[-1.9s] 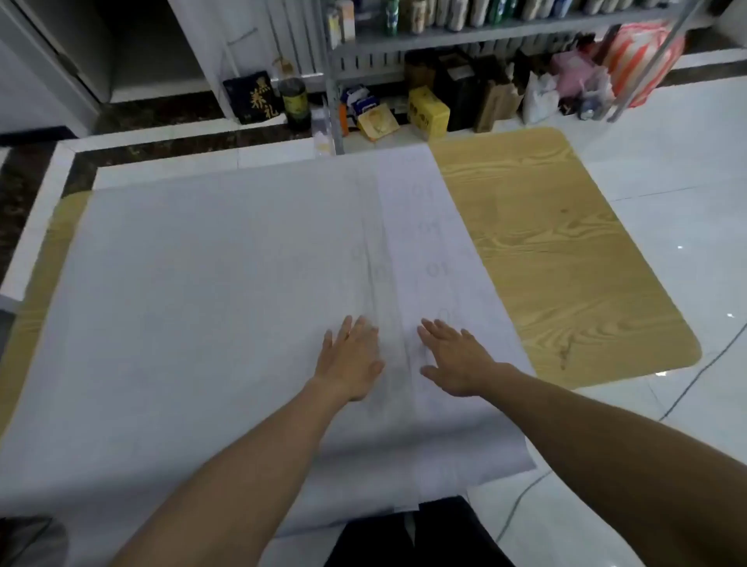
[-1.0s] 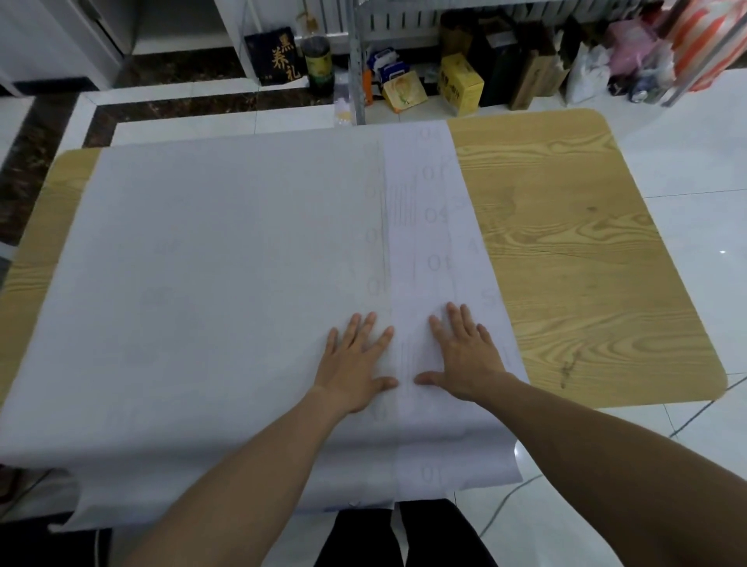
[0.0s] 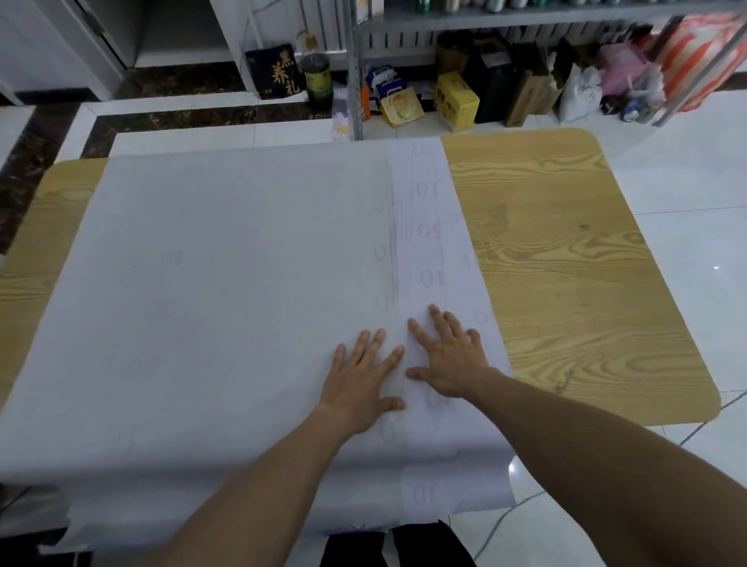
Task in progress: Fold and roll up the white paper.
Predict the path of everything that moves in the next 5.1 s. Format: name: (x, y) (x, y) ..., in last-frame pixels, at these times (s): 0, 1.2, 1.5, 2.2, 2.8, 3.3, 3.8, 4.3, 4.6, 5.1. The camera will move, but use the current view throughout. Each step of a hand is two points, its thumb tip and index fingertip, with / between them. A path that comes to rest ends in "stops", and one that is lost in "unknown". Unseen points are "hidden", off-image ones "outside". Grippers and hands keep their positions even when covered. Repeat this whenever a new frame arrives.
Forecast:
large white paper sheet: (233, 310) (238, 296) (241, 295) (239, 278) (246, 266) (250, 266) (252, 270) (247, 288) (253, 289) (255, 295)
pale lilac-white paper sheet: (444, 292) (446, 314) (445, 312) (443, 291) (441, 283) (445, 282) (448, 285) (452, 325) (455, 328) (459, 335)
left hand: (404, 396)/(398, 341) (407, 361)/(393, 297) (408, 360)/(383, 288) (397, 246)/(379, 211) (396, 234)/(379, 203) (405, 238)/(392, 208) (406, 244)/(389, 212) (394, 301)/(386, 266) (406, 299)/(397, 266) (406, 307)/(394, 270)
right hand: (406, 367)/(412, 315) (405, 276)/(407, 242) (404, 275)/(407, 239) (397, 260)/(408, 208) (399, 258)/(410, 197) (407, 264)/(409, 198) (406, 262)/(425, 204) (423, 287)/(438, 249) (429, 285)/(435, 249) (430, 296)/(444, 256)

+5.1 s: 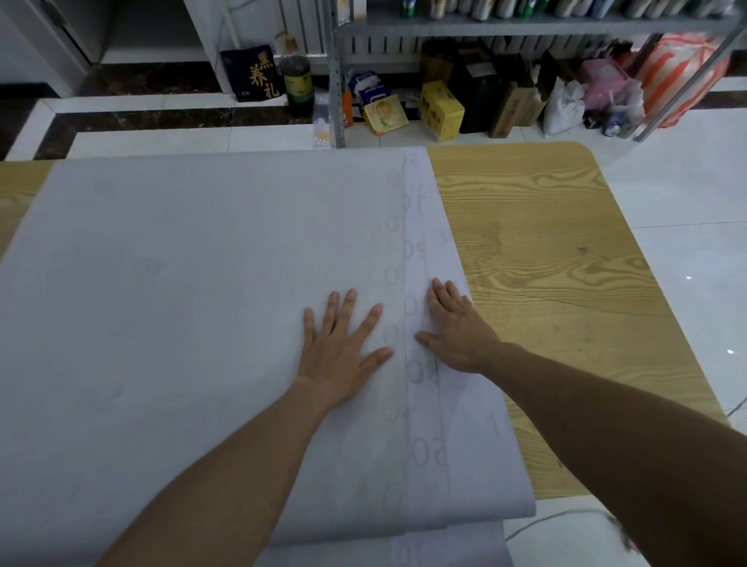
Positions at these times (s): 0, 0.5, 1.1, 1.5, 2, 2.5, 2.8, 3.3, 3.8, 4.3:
large white paper sheet: (204, 333) (217, 334) (222, 335) (220, 336) (230, 335) (238, 343) (239, 346) (243, 349) (258, 346) (264, 350)
pale lilac-white paper sheet: (449, 376) (460, 378) (471, 390) (474, 402) (483, 417) (497, 438) (502, 456) (511, 465) hidden hidden
left hand: (388, 345)/(375, 300) (405, 346)/(391, 301) (409, 341)/(389, 295) (392, 352)/(368, 303) (401, 354)/(377, 303) (393, 362)/(362, 305) (384, 380)/(355, 321) (383, 396)/(351, 330) (395, 402)/(361, 335) (391, 415)/(360, 343)
right hand: (416, 329)/(432, 282) (435, 326)/(432, 284) (447, 330)/(451, 291) (454, 334)/(454, 299) (458, 341)/(468, 310) (453, 357)/(473, 325) (455, 364)/(470, 331) (463, 377)/(486, 334) (465, 389)/(490, 334) (463, 396)/(476, 344)

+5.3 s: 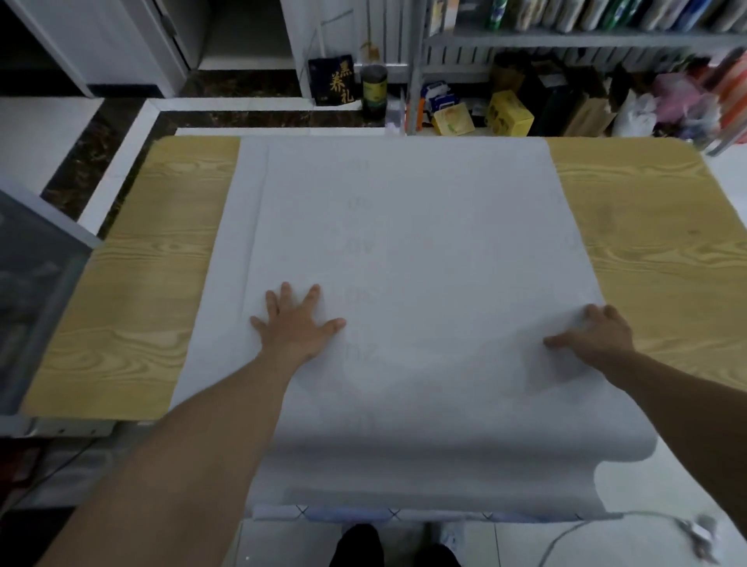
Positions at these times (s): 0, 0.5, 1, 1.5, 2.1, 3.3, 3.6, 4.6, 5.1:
large white paper sheet: (420, 310) (413, 312) (407, 312) (399, 309) (400, 308) (402, 308) (401, 309) (394, 303) (395, 287)
left hand: (344, 318)/(314, 286) (309, 315)/(253, 284) (299, 318)/(238, 288) (281, 313)/(212, 278) (261, 305)/(222, 282) (271, 316)/(233, 281) (270, 306)/(238, 277) (270, 257)/(243, 234) (277, 230)/(248, 214)
right hand: (543, 340)/(584, 314) (536, 338)/(585, 311) (520, 334)/(576, 308) (511, 324)/(579, 306) (511, 327)/(570, 299) (509, 328)/(564, 303) (512, 327)/(567, 298) (513, 275)/(562, 262) (507, 229)/(545, 218)

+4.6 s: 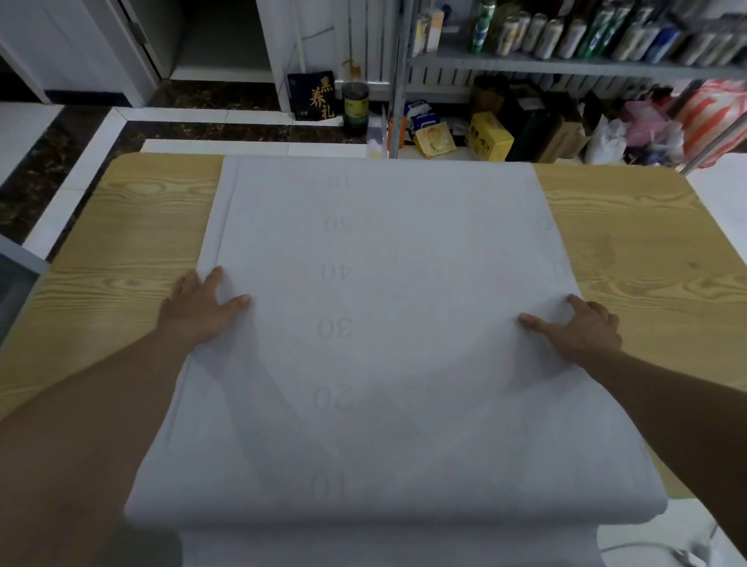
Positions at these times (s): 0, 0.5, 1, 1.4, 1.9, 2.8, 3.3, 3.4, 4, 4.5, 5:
large white paper sheet: (391, 345) (390, 325) (388, 310) (385, 309) (390, 307) (388, 311) (388, 317) (390, 320) (398, 347) (400, 355) (400, 355)
left hand: (248, 294)/(216, 266) (256, 262)/(222, 242) (277, 247)/(238, 218) (270, 223)/(236, 200) (290, 233)/(260, 206) (275, 248)/(235, 232) (278, 268)/(246, 246) (283, 280)/(248, 258) (272, 352)/(224, 327) (262, 374)/(212, 347) (272, 381)/(219, 354)
right hand: (520, 314)/(569, 298) (510, 262)/(547, 250) (486, 249)/(533, 227) (489, 247)/(539, 224) (483, 250)/(532, 221) (491, 255)/(541, 233) (488, 262)/(532, 242) (493, 273)/(538, 251) (526, 355)/(583, 323) (534, 372)/(597, 358) (522, 371)/(588, 356)

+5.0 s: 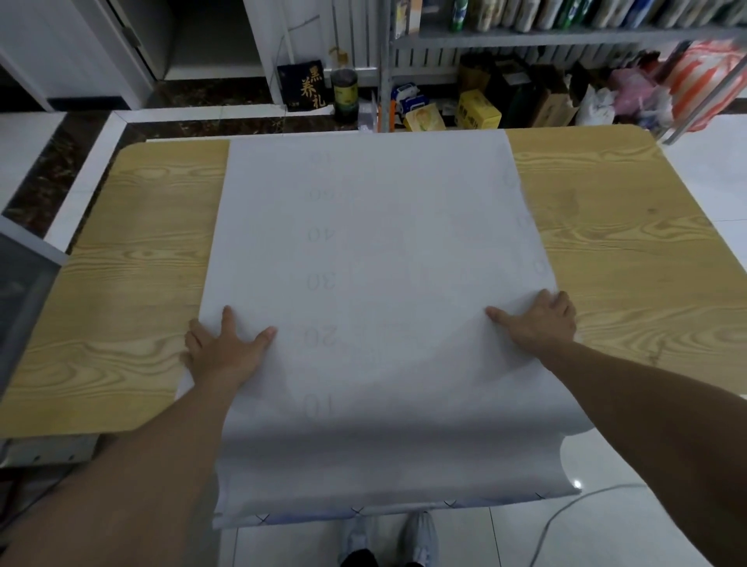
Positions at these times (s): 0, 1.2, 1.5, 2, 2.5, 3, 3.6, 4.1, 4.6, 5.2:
large white paper sheet: (381, 299) (378, 312) (378, 312) (378, 312) (382, 318) (380, 331) (377, 381) (379, 389) (372, 381) (372, 373)
left hand: (272, 326)/(225, 307) (343, 513)/(323, 442) (340, 538)/(325, 469) (355, 535)/(349, 481) (358, 526)/(356, 476) (350, 558)/(350, 530) outside/(338, 560) outside outside/(330, 560) outside
right hand: (489, 308)/(548, 293) (402, 546)/(423, 464) (403, 555)/(412, 486) (395, 511)/(394, 479) (390, 515)/(395, 509) (385, 541)/(388, 526) outside outside outside/(407, 562) outside/(415, 544)

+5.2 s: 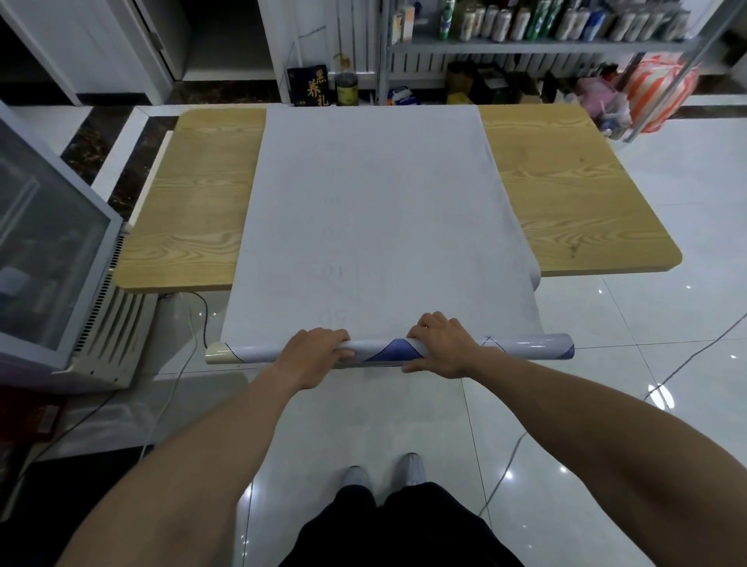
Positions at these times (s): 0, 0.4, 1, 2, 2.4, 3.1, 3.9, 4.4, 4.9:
large white paper sheet: (381, 234) (380, 232) (382, 229) (386, 219) (376, 214) (377, 203) (377, 201) (378, 194) (378, 191)
left hand: (348, 345)/(341, 346) (347, 351)/(337, 339) (346, 342)/(335, 330) (350, 333)/(333, 309) (342, 308)/(329, 307) (342, 309)/(330, 287) (326, 295)/(321, 288) (330, 283)/(324, 271) (332, 290)/(321, 266)
right hand: (402, 362)/(409, 338) (404, 342)/(415, 338) (405, 331)/(416, 330) (413, 325)/(420, 314) (405, 319)/(411, 300) (406, 297)/(416, 291) (404, 293)/(414, 272) (410, 282)/(417, 266) (412, 269)/(422, 254)

